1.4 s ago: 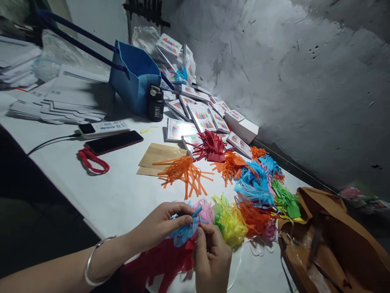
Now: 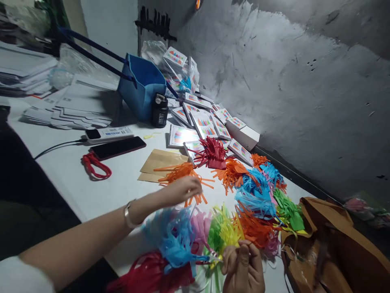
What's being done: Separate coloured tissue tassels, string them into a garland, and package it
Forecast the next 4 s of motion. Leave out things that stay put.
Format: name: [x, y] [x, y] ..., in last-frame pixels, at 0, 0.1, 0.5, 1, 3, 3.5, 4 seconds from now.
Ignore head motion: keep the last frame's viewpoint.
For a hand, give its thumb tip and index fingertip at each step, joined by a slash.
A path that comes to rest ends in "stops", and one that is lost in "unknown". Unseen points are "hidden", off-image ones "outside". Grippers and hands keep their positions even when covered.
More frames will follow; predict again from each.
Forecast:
blue tissue tassel: [175, 240] [175, 240] [176, 240] [175, 250] [211, 177] stops
orange tissue tassel: [182, 173] [192, 186] [202, 196] [213, 239] hidden hidden hidden
multicoloured tassel garland: [195, 248] [196, 246] [197, 245] [186, 261] [220, 202] stops
white garland string: [210, 273] [211, 270] [208, 269] [202, 283] outside [247, 233] [184, 249]
left hand: [200, 193]/[201, 198] [203, 172]/[203, 172] [202, 184]/[203, 186] [202, 217]/[209, 220] outside/[280, 289] [230, 203]/[232, 210] [186, 158]/[189, 168]
right hand: [246, 245]/[241, 243] [240, 247]/[235, 243] [231, 241]/[224, 237] [215, 229]/[209, 235] unknown

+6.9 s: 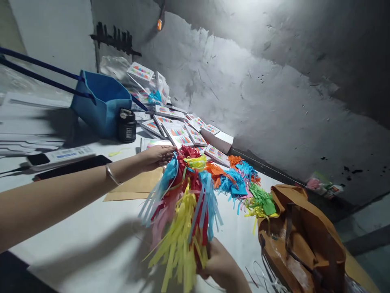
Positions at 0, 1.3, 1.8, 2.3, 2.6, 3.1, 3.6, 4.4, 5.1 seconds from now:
blue tissue tassel: [161, 186] [157, 222] [163, 226] [168, 209] [172, 200] [156, 211] [174, 193] hidden hidden
orange tissue tassel: hidden [172, 205] [165, 198] [180, 188] [172, 186] [151, 198] [165, 184] [167, 213] hidden
multicoloured tassel garland: [183, 212] [190, 252] [193, 254] [199, 243] [209, 246] [205, 237] [201, 205] [196, 214] [193, 243]
white garland string: hidden [277, 242] [251, 272] [205, 205] [200, 201] [197, 196] [149, 246] [200, 252] [254, 232]
left hand: [180, 149]/[174, 155] [165, 195]/[159, 193] [190, 217]/[187, 220] unknown
right hand: [192, 264]/[189, 246] [291, 239]/[286, 237] [264, 261]/[261, 247] [264, 254]/[259, 269] [275, 243]/[268, 254] [279, 238]/[272, 245] [250, 209]/[247, 215] [207, 243]/[203, 263] [299, 262]/[302, 289]

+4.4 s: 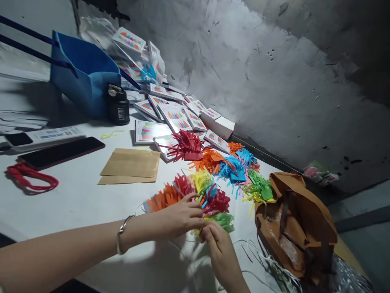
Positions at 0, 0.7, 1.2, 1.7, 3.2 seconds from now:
multicoloured tassel garland: [194, 199] [191, 229] [147, 191] outside outside
white garland string: [198, 236] [254, 219] [208, 187] outside hidden
left hand: [198, 222]/[208, 224] [220, 199]/[215, 203] [189, 161]/[181, 166] outside outside
right hand: [205, 228]/[201, 246] [299, 250]/[298, 273] unknown

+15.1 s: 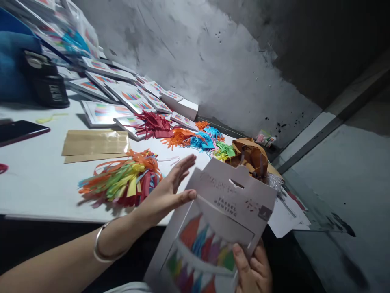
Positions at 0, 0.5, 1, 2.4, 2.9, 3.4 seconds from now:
tassel bunting packaging box: [207, 236] [165, 219] [162, 225] [191, 207] [101, 250] [143, 229]
right hand: [228, 240]/[234, 221] [206, 201]/[203, 189] [197, 196]/[192, 187] [188, 232]/[197, 210] [168, 227]/[171, 202] [175, 219]/[174, 216]

